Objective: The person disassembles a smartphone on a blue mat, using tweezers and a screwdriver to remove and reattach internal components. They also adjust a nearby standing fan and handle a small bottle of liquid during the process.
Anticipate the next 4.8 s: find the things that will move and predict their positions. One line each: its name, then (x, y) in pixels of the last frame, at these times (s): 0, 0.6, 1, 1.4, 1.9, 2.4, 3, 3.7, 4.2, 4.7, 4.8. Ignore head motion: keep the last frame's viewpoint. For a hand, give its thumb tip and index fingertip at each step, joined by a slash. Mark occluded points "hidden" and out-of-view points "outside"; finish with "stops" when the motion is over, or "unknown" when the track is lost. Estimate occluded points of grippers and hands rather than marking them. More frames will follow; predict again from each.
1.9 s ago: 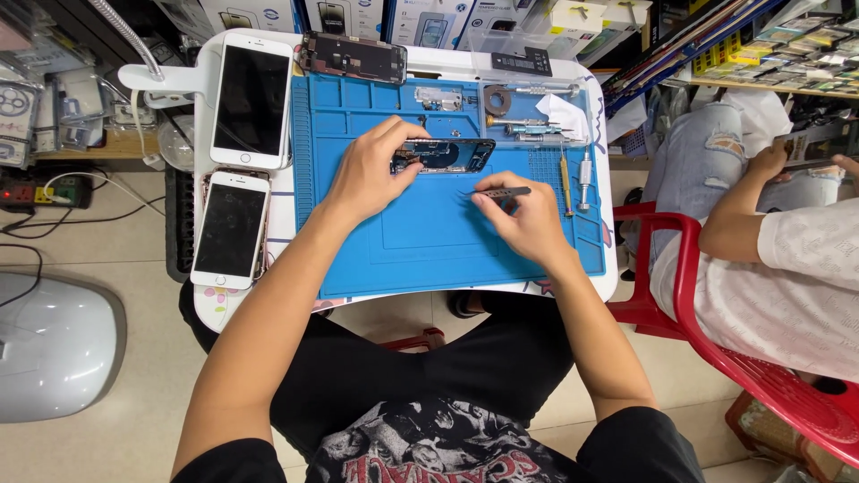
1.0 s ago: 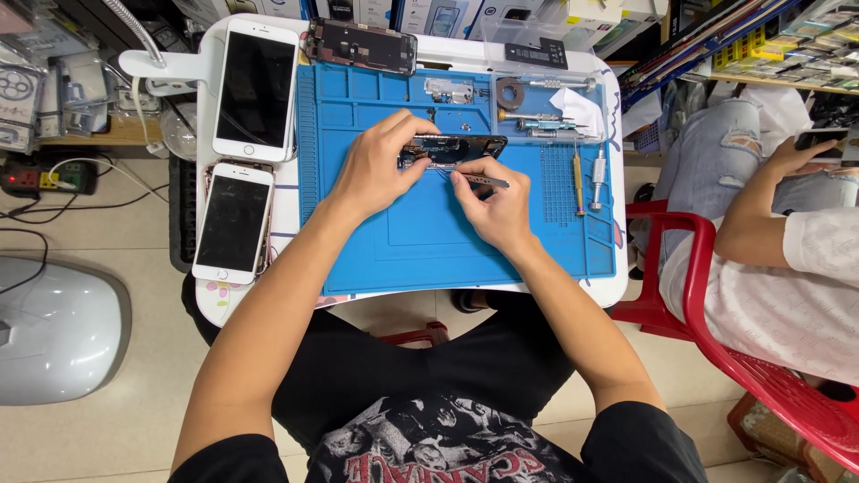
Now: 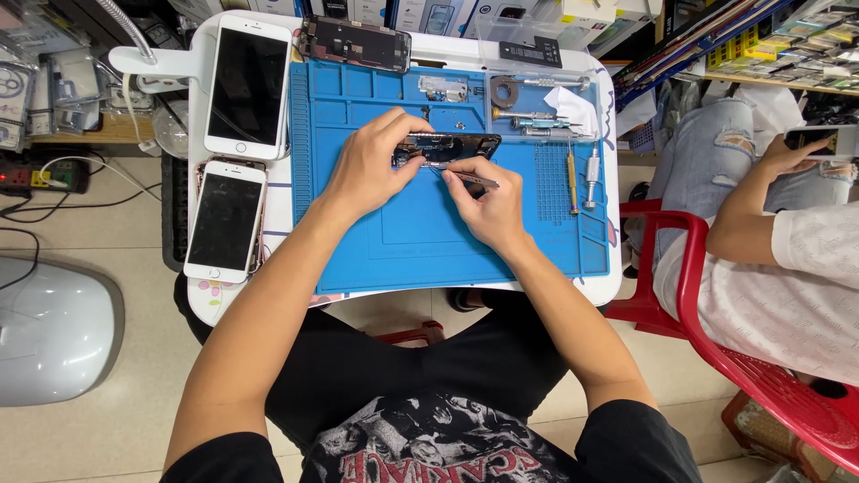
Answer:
curved metal tweezers: (467, 176) (513, 196) (580, 195) (562, 189) (551, 199) (522, 199) (520, 200) (520, 200) hidden hidden hidden
silver precision screwdriver: (592, 174) (592, 174) (592, 174) (592, 174) (592, 174) (592, 174) (596, 171) (504, 155) (466, 130) stops
right hand: (446, 170)/(446, 167) (488, 186)/(489, 184) (564, 180)/(563, 178) (550, 176)/(551, 176) (538, 183)/(538, 183) (531, 201)/(515, 187) (596, 171)/(600, 176) (515, 133)/(511, 142) (453, 126)/(462, 136) stops

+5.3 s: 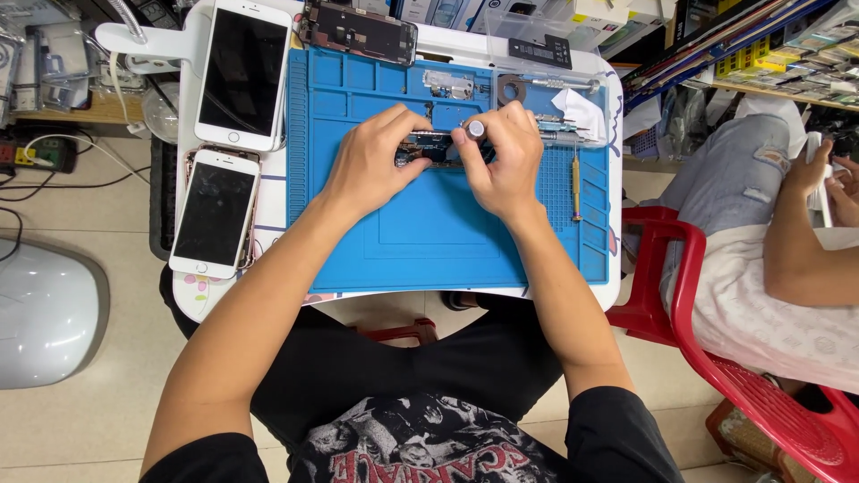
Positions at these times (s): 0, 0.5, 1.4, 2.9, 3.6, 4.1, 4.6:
silver precision screwdriver: (470, 136) (469, 135) (446, 136) (451, 136) stops
right hand: (456, 128)/(464, 139) (456, 127)/(463, 136) (445, 133)/(443, 112) (444, 134)/(445, 105) (454, 133)/(445, 108) (452, 132)/(450, 106) (457, 132)/(450, 101)

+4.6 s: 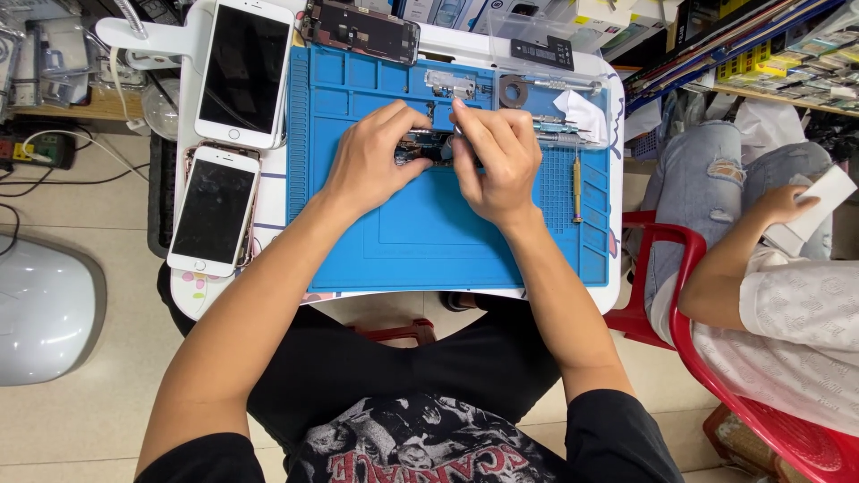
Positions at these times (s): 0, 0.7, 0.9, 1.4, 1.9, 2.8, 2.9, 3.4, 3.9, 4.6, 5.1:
curved metal tweezers: hidden hidden hidden (525, 205) (525, 205) (525, 205) (525, 205) (522, 201) (533, 215) (512, 217) (492, 187)
silver precision screwdriver: (456, 130) (454, 134) (454, 133) (509, 149) (635, 169) (602, 184) stops
right hand: (460, 132)/(453, 100) (449, 136)/(450, 106) (455, 136)/(453, 109) (533, 130)/(540, 107) (641, 177)/(649, 198) (619, 184)/(625, 192) (608, 186)/(610, 196) (519, 204)/(511, 194) (521, 228)/(524, 230) (498, 218)/(494, 212) (473, 186)/(467, 187)

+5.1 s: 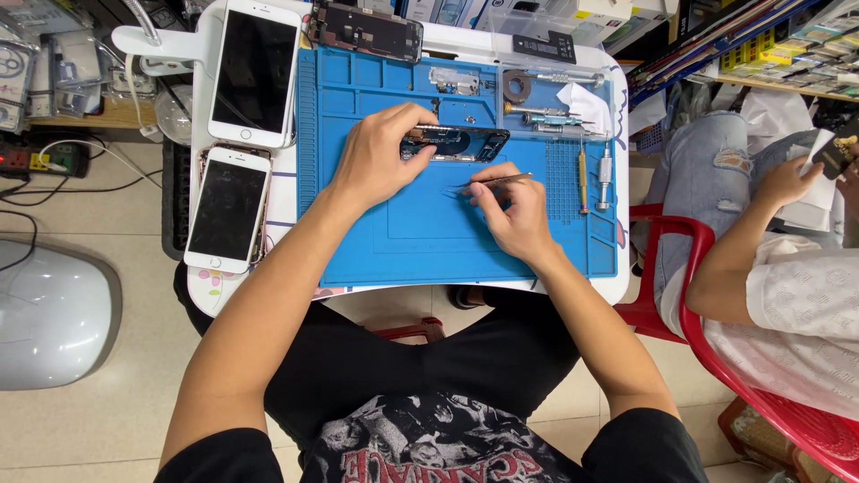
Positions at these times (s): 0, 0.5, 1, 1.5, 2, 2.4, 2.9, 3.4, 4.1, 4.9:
curved metal tweezers: (495, 181) (489, 192) (486, 191) (485, 190) (487, 188) (483, 193) (483, 195) (489, 196) (485, 196) (585, 192)
right hand: (476, 181)/(470, 182) (468, 188)/(467, 189) (467, 186)/(466, 188) (466, 186)/(466, 189) (467, 185)/(467, 187) (465, 189)/(464, 189) (464, 190)/(462, 190) (470, 190)/(469, 192) (469, 191)/(467, 190) (572, 180)/(569, 181)

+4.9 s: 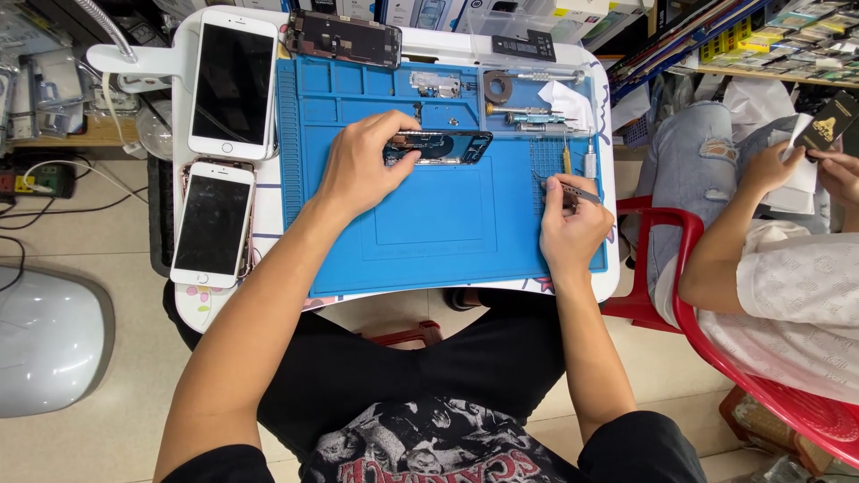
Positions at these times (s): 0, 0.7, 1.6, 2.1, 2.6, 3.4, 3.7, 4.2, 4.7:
curved metal tweezers: (572, 190) (540, 204) (518, 197) (487, 184) (456, 170) stops
right hand: (559, 179)/(555, 180) (524, 186)/(522, 186) (529, 203)/(518, 188) (484, 184)/(479, 175) (464, 170)/(458, 168) stops

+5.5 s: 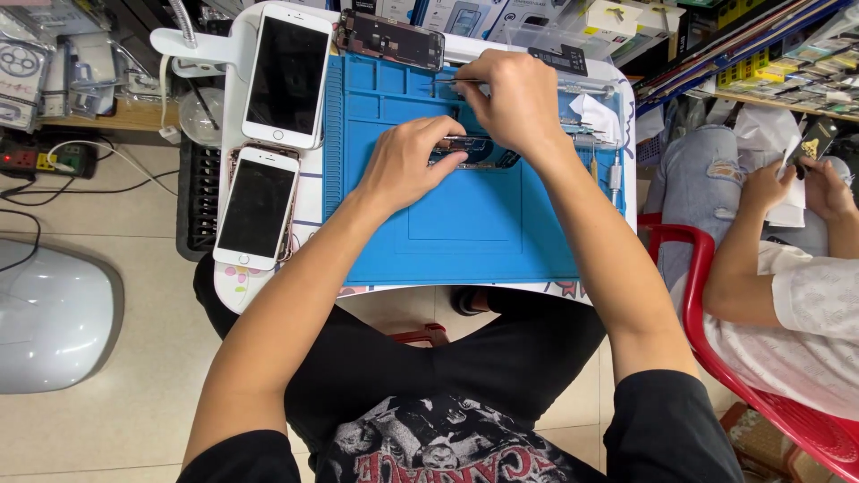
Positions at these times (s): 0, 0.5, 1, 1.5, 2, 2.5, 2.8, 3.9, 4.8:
opened smartphone chassis: (471, 152) (463, 159) (455, 175) (372, 266) (372, 266) (372, 266) (372, 266) (372, 266) (521, 145)
curved metal tweezers: (471, 83) (482, 77) (532, 196) (481, 231) (481, 231) (481, 231) (481, 231) (481, 231) (574, 162)
left hand: (465, 156)/(462, 139) (461, 141)/(457, 140) (446, 155)/(439, 150) (237, 277)/(226, 271) outside outside outside outside (493, 182)/(494, 109)
right hand: (467, 82)/(459, 79) (488, 83)/(489, 78) (524, 190)/(531, 187) (368, 288)/(368, 281) (228, 399)/(219, 384) (236, 388)/(223, 386) (243, 366)/(237, 361) (310, 412)/(284, 404) (584, 158)/(588, 158)

